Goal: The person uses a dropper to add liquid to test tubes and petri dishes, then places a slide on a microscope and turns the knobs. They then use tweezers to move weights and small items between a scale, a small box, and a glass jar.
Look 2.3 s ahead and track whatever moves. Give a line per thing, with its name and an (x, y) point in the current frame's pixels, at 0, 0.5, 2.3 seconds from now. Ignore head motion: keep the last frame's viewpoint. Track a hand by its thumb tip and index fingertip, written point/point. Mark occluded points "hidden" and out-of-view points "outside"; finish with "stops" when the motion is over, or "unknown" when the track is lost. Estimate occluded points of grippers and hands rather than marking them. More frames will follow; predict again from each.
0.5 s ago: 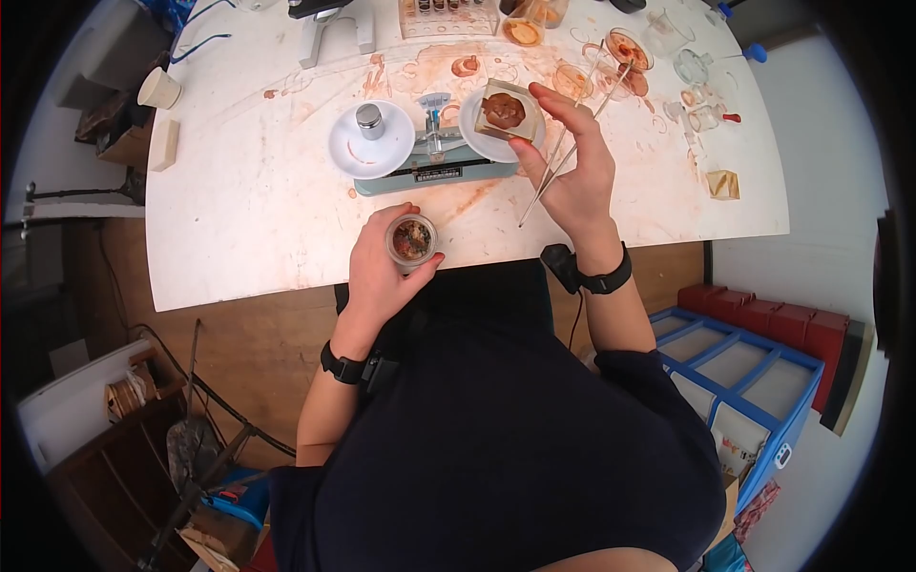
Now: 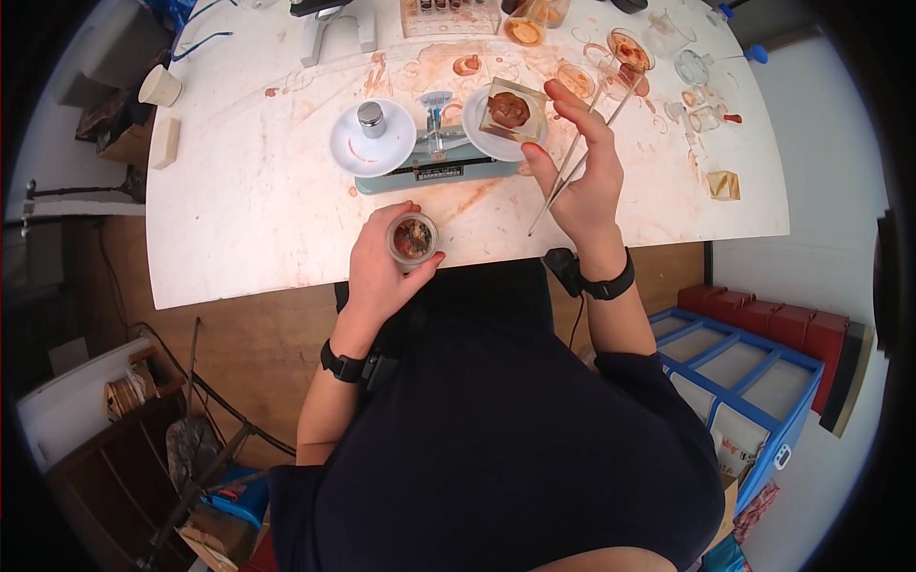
small glass jar with contents: (412, 240) (411, 239) (506, 54)
small square box with reddish-brown contents: (511, 110) (511, 110) (595, 173)
long metal tweezers: (575, 159) (562, 152) (623, 204)
left hand: (437, 256)/(411, 208) (438, 257)/(412, 208) (539, 101)/outside
right hand: (521, 145)/(557, 105) (509, 144)/(541, 94) (588, 188)/(615, 174)

